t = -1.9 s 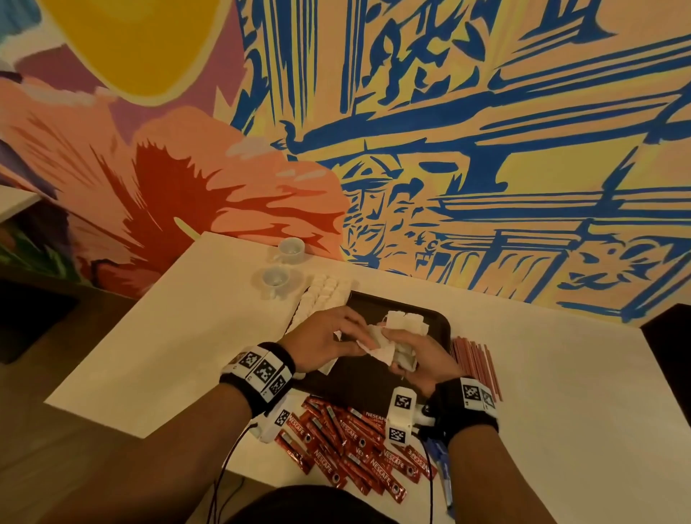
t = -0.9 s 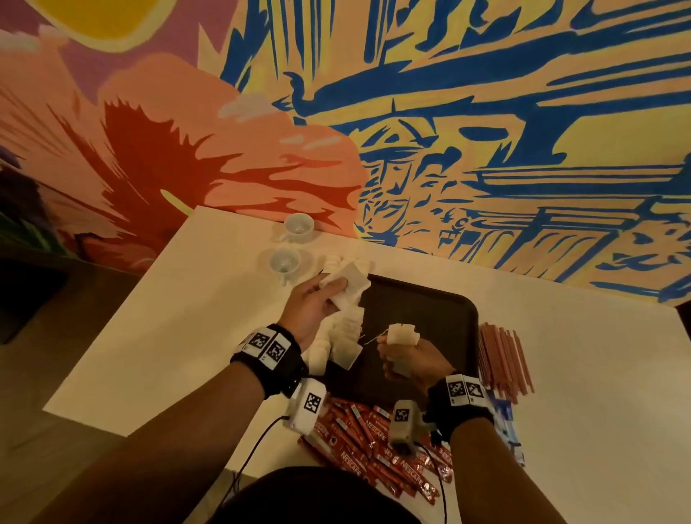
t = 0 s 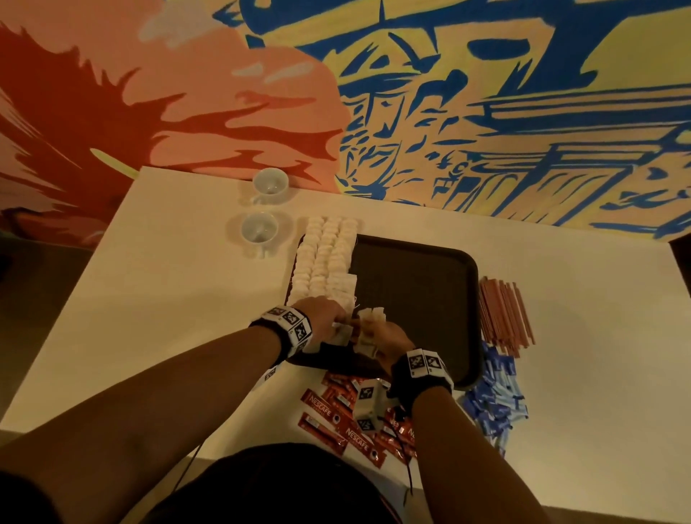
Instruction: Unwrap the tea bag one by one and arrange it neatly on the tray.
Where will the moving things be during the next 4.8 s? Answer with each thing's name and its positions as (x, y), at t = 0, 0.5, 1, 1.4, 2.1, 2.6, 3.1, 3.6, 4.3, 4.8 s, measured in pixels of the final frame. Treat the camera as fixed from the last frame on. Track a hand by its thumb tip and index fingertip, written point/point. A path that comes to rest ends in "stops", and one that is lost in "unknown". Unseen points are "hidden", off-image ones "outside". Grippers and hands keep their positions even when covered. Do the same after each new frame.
stack of white tea bags: (370, 324) (370, 323) (379, 323) (386, 323) (437, 328) (462, 370) (462, 341) (463, 308) (407, 317) (410, 342)
white tea bag: hidden hidden hidden hidden (415, 328) (421, 346) (429, 365) (416, 306) (353, 296) (337, 330)
left hand: (338, 330)/(345, 325) (338, 341)/(335, 343) (336, 355)/(329, 345) (341, 353)/(331, 345) (395, 330)/(395, 319) (415, 356)/(416, 338) (395, 369)/(408, 374) (307, 312)/(299, 294) (357, 292)/(359, 291) (340, 323)/(339, 323)
right hand: (369, 315)/(354, 329) (358, 325)/(348, 329) (368, 321)/(358, 324) (377, 321)/(366, 325) (420, 331)/(414, 316) (470, 325)/(422, 349) (430, 341)/(420, 324) (433, 304)/(433, 291) (400, 307)/(388, 298) (414, 350)/(397, 336)

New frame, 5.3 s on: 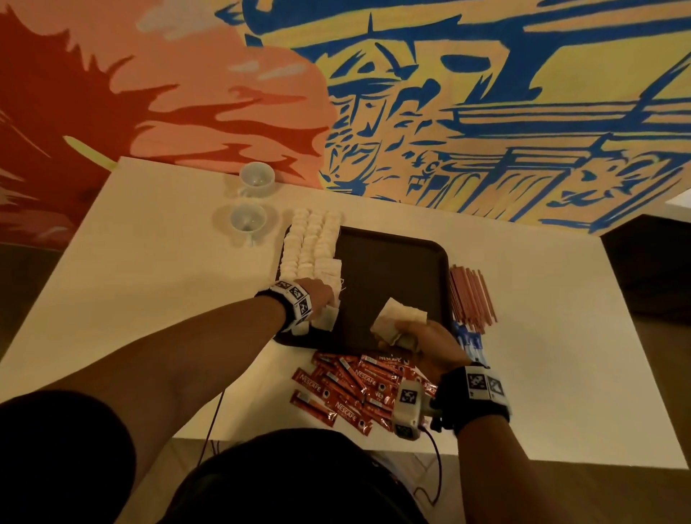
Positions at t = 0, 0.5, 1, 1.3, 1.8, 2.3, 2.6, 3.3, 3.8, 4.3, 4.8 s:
stack of white tea bags: (398, 321) (396, 316) (427, 324) (433, 348) (463, 331) (460, 320) (447, 307) (413, 286) (394, 288) (392, 286) (380, 290)
white tea bag: hidden (377, 314) (390, 327) (414, 323) (429, 342) (424, 313) (411, 301) (377, 287) (369, 283) (364, 279) (353, 280)
left hand: (317, 305)/(332, 298) (338, 293)/(340, 287) (394, 322)/(395, 310) (424, 330)/(425, 317) (400, 368)/(407, 365) (429, 317)/(396, 318) (404, 312)/(398, 315) (354, 300)/(356, 308) (354, 281)/(353, 279) (338, 285)/(340, 285) (336, 284)/(342, 272)
right hand: (397, 325)/(392, 322) (393, 325)/(384, 313) (415, 316)/(401, 316) (438, 306)/(403, 336) (445, 332)/(430, 320) (435, 336)/(423, 304) (425, 306)/(411, 296) (388, 288)/(383, 281) (367, 288)/(366, 286) (363, 289)/(362, 283) (353, 294)/(352, 288)

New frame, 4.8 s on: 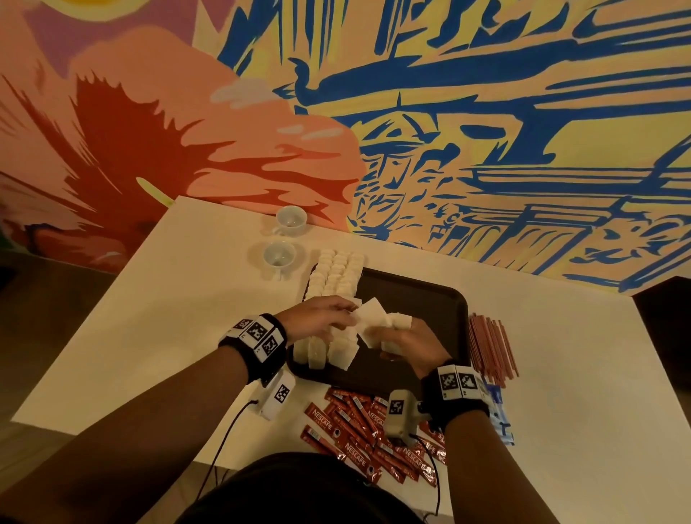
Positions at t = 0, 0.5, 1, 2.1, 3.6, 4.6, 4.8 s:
stack of white tea bags: (396, 330) (392, 348) (395, 357) (371, 336) (335, 361) stops
white tea bag: (370, 318) (349, 320) (344, 353) hidden hidden hidden hidden
left hand: (355, 320)/(361, 309) (347, 324)/(342, 328) (341, 351)/(341, 351) (359, 348)/(364, 329) (321, 372)/(310, 370) (325, 362)/(329, 354) (321, 352)/(322, 347)
right hand: (370, 331)/(369, 325) (393, 348)/(376, 341) (389, 357)/(387, 355) (371, 343)/(367, 336) (348, 368)/(344, 362) (350, 372)/(351, 359) (366, 362)/(373, 346)

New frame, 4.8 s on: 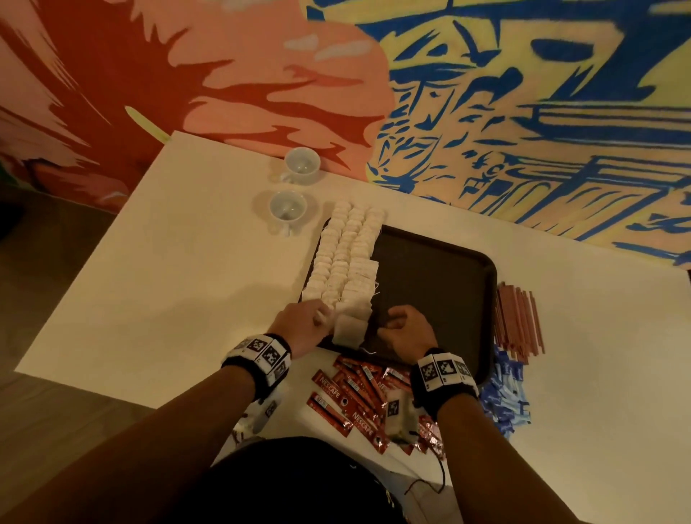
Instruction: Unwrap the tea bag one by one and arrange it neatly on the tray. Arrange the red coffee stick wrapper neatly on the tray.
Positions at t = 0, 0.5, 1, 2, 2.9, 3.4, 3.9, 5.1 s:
pile of red coffee sticks: (358, 400) (358, 400) (358, 389) (365, 381) (384, 389) (383, 405) stops
bunch of red coffee sticks: hidden hidden hidden (406, 382) (426, 447) (441, 413) (519, 418) (558, 494)
red Nescafe stick: hidden hidden hidden hidden (384, 430) (403, 430) (447, 435) (443, 457)
left hand: (331, 321)/(332, 315) (333, 372)/(340, 361) (326, 426)/(335, 386) (332, 410)/(329, 406) (385, 444)/(385, 433) (394, 423)/(405, 426) (439, 435)/(445, 426) (396, 451)/(429, 462)
right hand: (379, 333)/(388, 315) (408, 387)/(417, 360) (384, 447)/(407, 365) (413, 402)/(415, 388) (431, 484)/(430, 432) (433, 430)/(436, 430) (495, 427)/(466, 411) (519, 476)/(527, 498)

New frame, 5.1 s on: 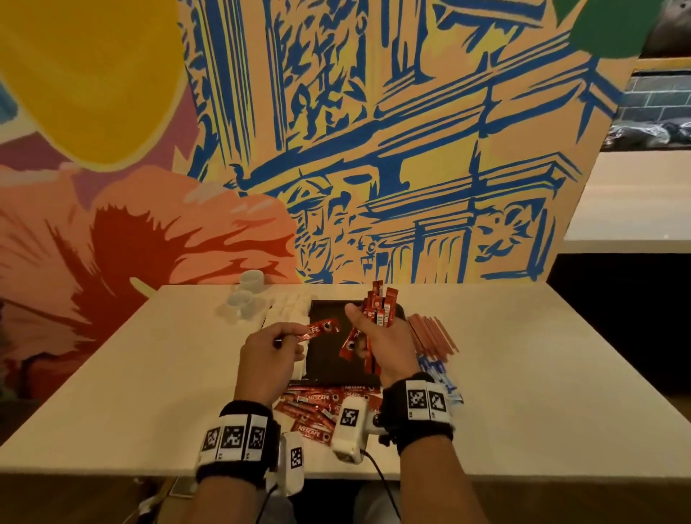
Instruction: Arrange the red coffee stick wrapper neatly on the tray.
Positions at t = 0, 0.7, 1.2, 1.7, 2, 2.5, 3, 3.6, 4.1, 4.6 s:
bunch of red coffee sticks: (377, 313) (368, 322) (346, 336) (378, 327) (380, 335) (359, 349) (354, 361) (345, 360) (344, 359) (346, 322)
red Nescafe stick: hidden hidden hidden (326, 343) (346, 352) (336, 368) (333, 377) (325, 378) stops
red Nescafe stick: (317, 330) (324, 346) (321, 336) (319, 334) (294, 348) (327, 344) (331, 371) (324, 369) stops
left hand: (288, 334)/(307, 330) (323, 345)/(325, 348) (310, 334)/(318, 332) (303, 342)/(306, 344) (275, 359)/(282, 341) (321, 340)/(324, 341) (328, 353)/(323, 352) (321, 361)/(326, 362) (318, 361)/(324, 361) (320, 319)/(322, 318)
right hand: (350, 308)/(365, 327) (339, 326)/(353, 341) (323, 353)/(333, 360) (350, 335)/(349, 336) (368, 355)/(373, 359) (353, 366)/(358, 366) (340, 377)/(361, 373) (336, 376)/(354, 370) (336, 375)/(351, 369) (331, 325)/(337, 343)

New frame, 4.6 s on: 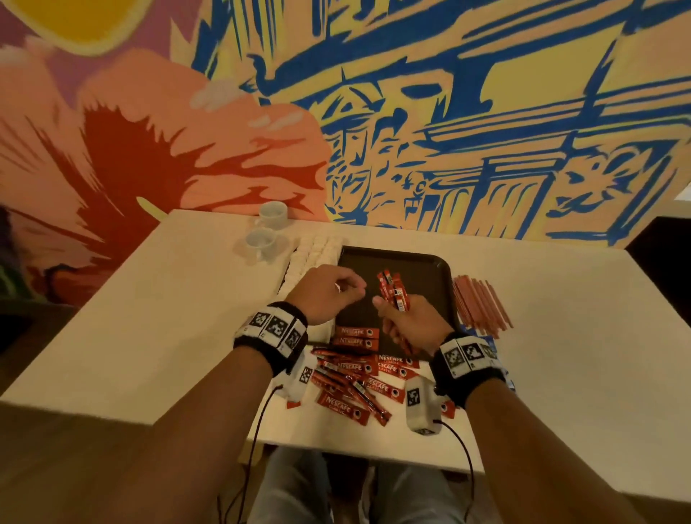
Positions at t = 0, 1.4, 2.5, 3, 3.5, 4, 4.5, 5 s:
bunch of red coffee sticks: (393, 294) (451, 236) (440, 262) (423, 289) (404, 307) (398, 310) (392, 315) (392, 312)
red Nescafe stick: hidden hidden (391, 286) (381, 305) (369, 323) (362, 325) stops
red Nescafe stick: hidden (398, 253) (341, 268) (357, 279) (365, 298) (369, 308) (367, 307) (360, 313)
left hand: (362, 288)/(364, 286) (376, 257)/(380, 247) (323, 278)/(323, 280) (345, 282)/(346, 285) (352, 293)/(354, 296) (354, 298)/(356, 302) (355, 296)/(364, 300) (346, 298)/(356, 303)
right hand: (375, 297)/(380, 317) (416, 256)/(410, 259) (414, 279)/(414, 280) (404, 304)/(402, 302) (384, 320)/(386, 319) (384, 321)/(389, 321) (381, 323)/(387, 327) (378, 317)/(385, 320)

